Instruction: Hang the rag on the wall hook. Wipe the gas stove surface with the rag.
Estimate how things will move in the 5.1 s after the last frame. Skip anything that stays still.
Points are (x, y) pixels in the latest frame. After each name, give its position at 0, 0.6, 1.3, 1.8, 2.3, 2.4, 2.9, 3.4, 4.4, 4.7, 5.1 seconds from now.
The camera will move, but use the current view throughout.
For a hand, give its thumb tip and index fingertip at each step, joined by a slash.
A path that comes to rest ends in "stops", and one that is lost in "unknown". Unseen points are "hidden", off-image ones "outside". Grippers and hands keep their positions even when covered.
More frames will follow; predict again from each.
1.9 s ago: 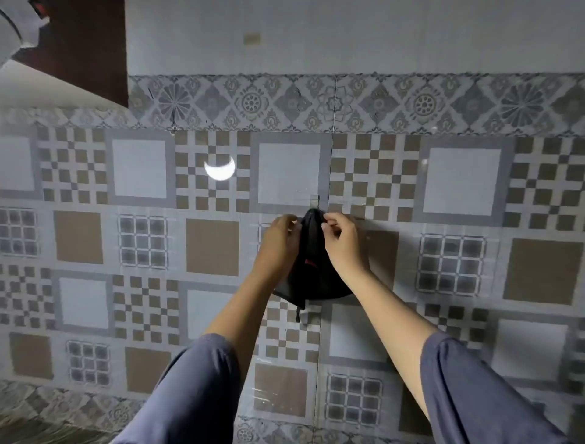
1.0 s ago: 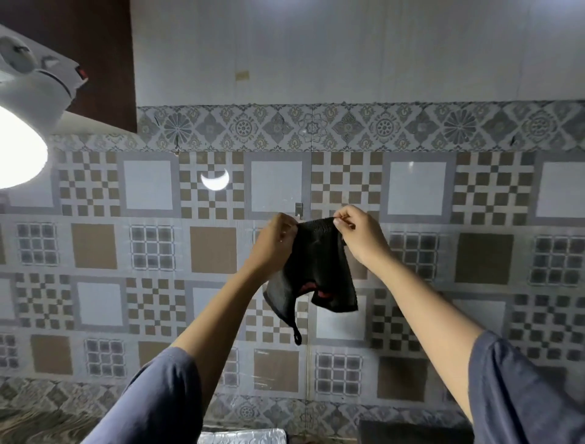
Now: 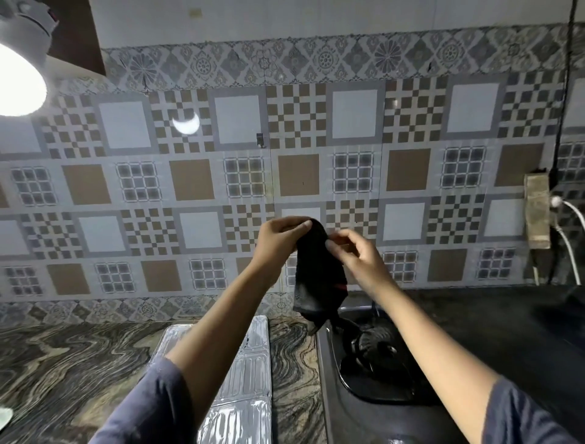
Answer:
black rag with red trim: (318, 273) (311, 285) (307, 266) (312, 257) (350, 256) (354, 258) (375, 258) (345, 273) (331, 303) (333, 300) (359, 298)
left hand: (310, 224)/(313, 221) (283, 246)/(285, 239) (303, 235)/(306, 206) (302, 228)/(303, 204) (333, 230)/(324, 211) (336, 229)/(330, 218) (345, 230)/(343, 226) (328, 263)/(328, 256) (316, 303)/(316, 299) (318, 298)/(318, 294) (325, 294)/(321, 287)
right hand: (325, 239)/(324, 237) (320, 241)/(315, 240) (330, 226)/(330, 232) (336, 227)/(341, 220) (357, 230)/(360, 221) (363, 232)/(367, 224) (375, 226)/(373, 224) (354, 257)/(350, 254) (325, 303)/(320, 292) (328, 299)/(321, 286) (353, 294)/(346, 286)

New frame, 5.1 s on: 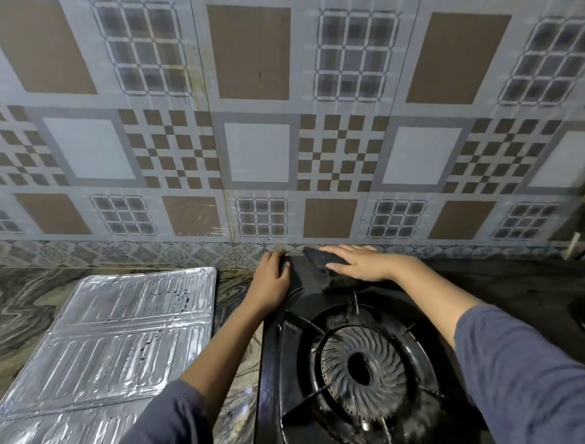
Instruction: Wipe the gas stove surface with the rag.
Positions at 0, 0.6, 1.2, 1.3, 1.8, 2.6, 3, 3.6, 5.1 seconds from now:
black rag with red trim: (335, 268) (370, 265) (473, 273) (489, 271) (528, 267) (537, 267) (525, 267) (479, 278) (492, 282)
left hand: (288, 260)/(284, 247) (329, 258)/(318, 262) (388, 257)/(375, 264) (393, 257)/(383, 264) (413, 258)/(410, 259) (415, 261)/(409, 253) (414, 264)/(408, 252) (408, 269)/(401, 251) (414, 275)/(403, 252)
right hand: (326, 266)/(319, 248) (366, 264)/(357, 248) (462, 260)/(449, 249) (483, 258)/(471, 250) (526, 249)/(528, 250) (531, 253)/(539, 246) (512, 257)/(540, 252) (460, 272)/(465, 253) (484, 278)/(501, 261)

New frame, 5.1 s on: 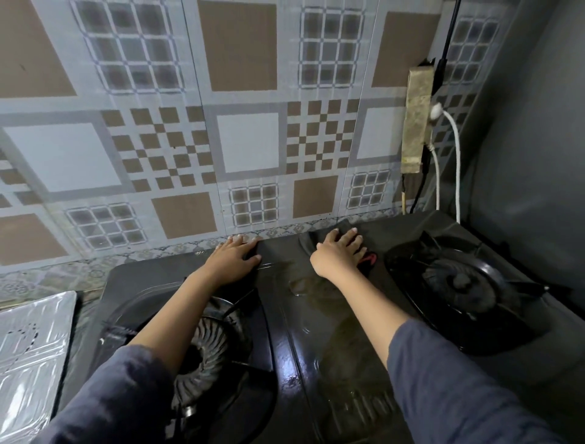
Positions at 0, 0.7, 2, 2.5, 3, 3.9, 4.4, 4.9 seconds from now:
black rag with red trim: (331, 247) (287, 277) (358, 291) (338, 318) (374, 329) (379, 374) (336, 416) (393, 441)
left hand: (260, 255)/(255, 236) (242, 259)/(239, 240) (301, 296)/(294, 267) (291, 315)/(286, 282) (318, 331)/(309, 309) (306, 399)/(302, 355) (274, 443)/(281, 387) (319, 440)/(313, 419)
right hand: (321, 246)/(338, 228) (281, 283)/(263, 271) (347, 291)/(354, 267) (324, 327)/(314, 297) (366, 337)/(350, 306) (367, 382)/(359, 344) (323, 435)/(306, 388) outside/(359, 419)

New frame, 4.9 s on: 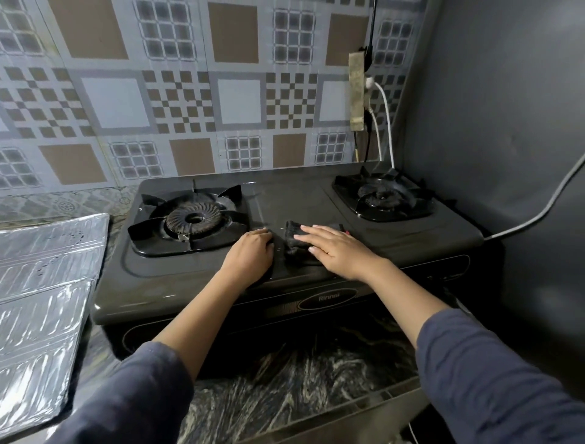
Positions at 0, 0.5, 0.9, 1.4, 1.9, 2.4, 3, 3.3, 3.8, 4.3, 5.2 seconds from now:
black rag with red trim: (311, 243) (379, 234) (423, 232) (453, 228) (418, 236) (373, 250) (329, 258) (309, 260) (279, 265) (245, 270) (211, 278)
left hand: (270, 242)/(269, 242) (324, 228)/(323, 221) (357, 222)/(356, 216) (364, 226)/(363, 216) (318, 230)/(319, 219) (278, 239)/(284, 229) (248, 251)/(254, 237) (234, 255)/(238, 236) (208, 261)/(217, 244) (162, 270)/(176, 257) (121, 276)/(123, 255)
right hand: (310, 247)/(294, 235) (376, 238)/(362, 224) (421, 233)/(410, 221) (451, 228)/(454, 221) (416, 235)/(422, 227) (367, 245)/(376, 235) (318, 254)/(327, 242) (297, 258)/(308, 245) (265, 263)/(274, 249) (226, 267)/(238, 252) (187, 278)/(210, 269)

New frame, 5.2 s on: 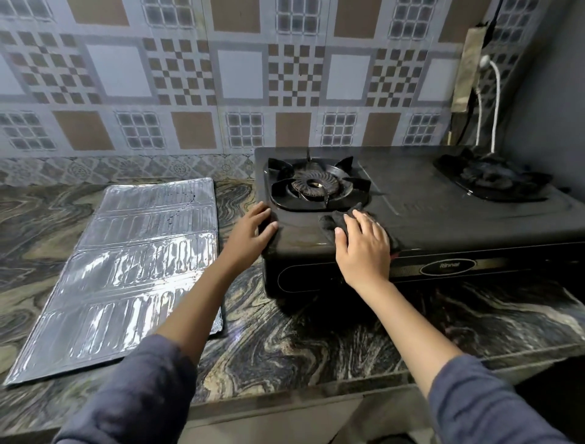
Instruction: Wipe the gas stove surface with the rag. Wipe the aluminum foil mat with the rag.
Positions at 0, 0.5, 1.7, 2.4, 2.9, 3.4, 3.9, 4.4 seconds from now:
black rag with red trim: (353, 233) (336, 236) (269, 237) (279, 251) (304, 245) (275, 237) (208, 218) (193, 236)
left hand: (277, 223)/(271, 207) (275, 249)/(259, 223) (280, 276)/(259, 256) (282, 275)/(261, 262) (278, 278)/(265, 254) (272, 280)/(263, 254) (139, 228)/(143, 222) (108, 237)/(103, 229)
right hand: (339, 229)/(345, 226) (316, 233)/(322, 214) (258, 227)/(258, 206) (271, 263)/(255, 235) (293, 243)/(291, 225) (259, 234)/(262, 225) (195, 182)/(210, 194) (182, 223)/(193, 215)

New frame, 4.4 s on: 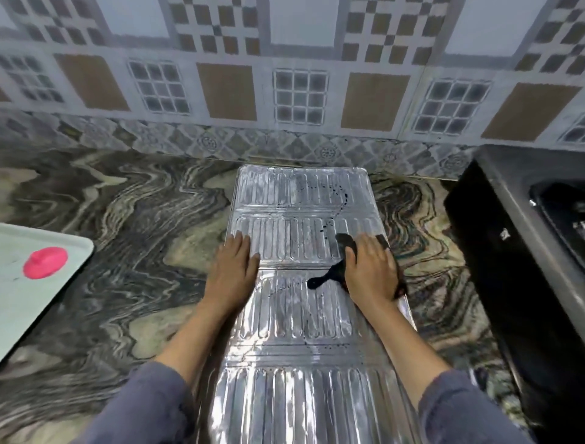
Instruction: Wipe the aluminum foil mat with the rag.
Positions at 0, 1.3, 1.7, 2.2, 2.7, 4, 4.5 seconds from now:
black rag with red trim: (361, 266) (349, 213) (327, 193) (299, 187) (276, 186) (295, 190) (251, 208)
left hand: (258, 253)/(247, 234) (259, 250)/(234, 226) stops
right hand: (350, 247)/(359, 232) (338, 205)/(364, 192) (315, 184)/(334, 171) (289, 180)/(308, 163) (260, 178)/(273, 162) (279, 178)/(291, 168) (237, 206)/(230, 197)

